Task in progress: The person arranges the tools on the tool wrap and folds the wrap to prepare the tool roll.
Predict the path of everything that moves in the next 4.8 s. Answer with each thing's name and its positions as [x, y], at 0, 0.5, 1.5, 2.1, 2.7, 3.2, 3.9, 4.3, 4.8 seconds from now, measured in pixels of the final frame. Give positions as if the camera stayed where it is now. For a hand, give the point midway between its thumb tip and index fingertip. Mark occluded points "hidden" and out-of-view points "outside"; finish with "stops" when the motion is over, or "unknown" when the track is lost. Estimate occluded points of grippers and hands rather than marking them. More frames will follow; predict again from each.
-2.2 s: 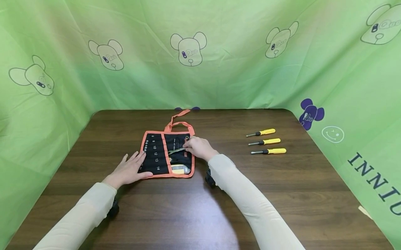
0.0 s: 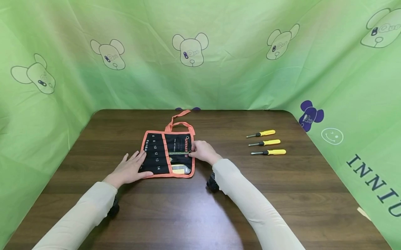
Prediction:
right hand: [201, 154] [197, 155] [186, 151] [209, 130] [252, 120] [280, 135] [284, 152] [284, 154] [282, 147]

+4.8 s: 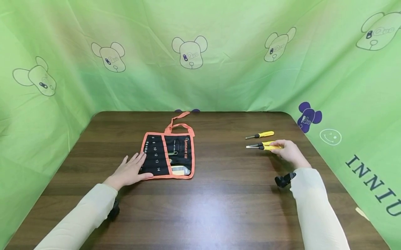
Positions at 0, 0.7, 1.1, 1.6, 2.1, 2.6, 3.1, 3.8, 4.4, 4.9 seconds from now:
yellow-handled screwdriver: [266, 148] [241, 130] [224, 126] [206, 128] [193, 138] [186, 146] [184, 146] [180, 148] [177, 148] [175, 148]
right hand: [280, 148] [257, 130] [239, 127] [221, 128] [208, 138] [201, 145] [199, 146] [197, 145] [197, 147] [193, 146]

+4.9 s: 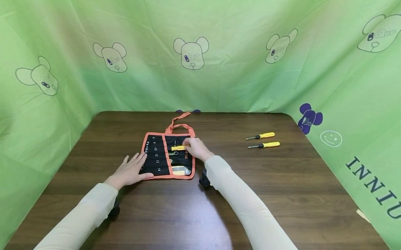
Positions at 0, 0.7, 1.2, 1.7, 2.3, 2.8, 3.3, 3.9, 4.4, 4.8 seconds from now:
right hand: [194, 147] [193, 148] [191, 147] [195, 142] [219, 126] [250, 117] [271, 126] [279, 144] [279, 145] [274, 140]

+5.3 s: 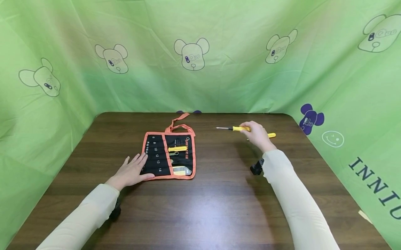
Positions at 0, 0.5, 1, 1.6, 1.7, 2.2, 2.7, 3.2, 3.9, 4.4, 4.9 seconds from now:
yellow-handled screwdriver: [236, 128] [214, 127] [202, 129] [190, 135] [189, 137] [185, 141] [180, 142] [175, 142] stops
right hand: [251, 129] [230, 127] [217, 129] [206, 134] [205, 135] [201, 140] [195, 140] [192, 141] stops

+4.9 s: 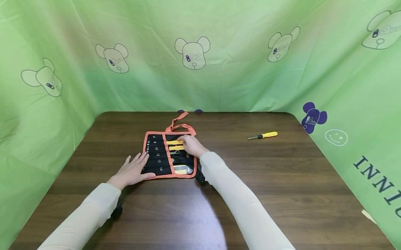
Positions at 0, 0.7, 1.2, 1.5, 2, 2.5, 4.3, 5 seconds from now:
yellow-handled screwdriver: [265, 135] [265, 135] [265, 135] [265, 135] [265, 135] [265, 137] [250, 128] [230, 122]
right hand: [190, 141] [197, 130] [220, 119] [238, 121] [264, 130] [273, 136] [260, 125] [240, 118]

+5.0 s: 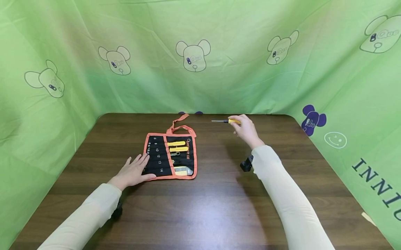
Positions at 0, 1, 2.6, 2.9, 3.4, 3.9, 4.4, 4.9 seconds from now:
yellow-handled screwdriver: [230, 122] [190, 126] [176, 138] [175, 138] stops
right hand: [240, 120] [203, 125] [194, 136] [192, 137] stops

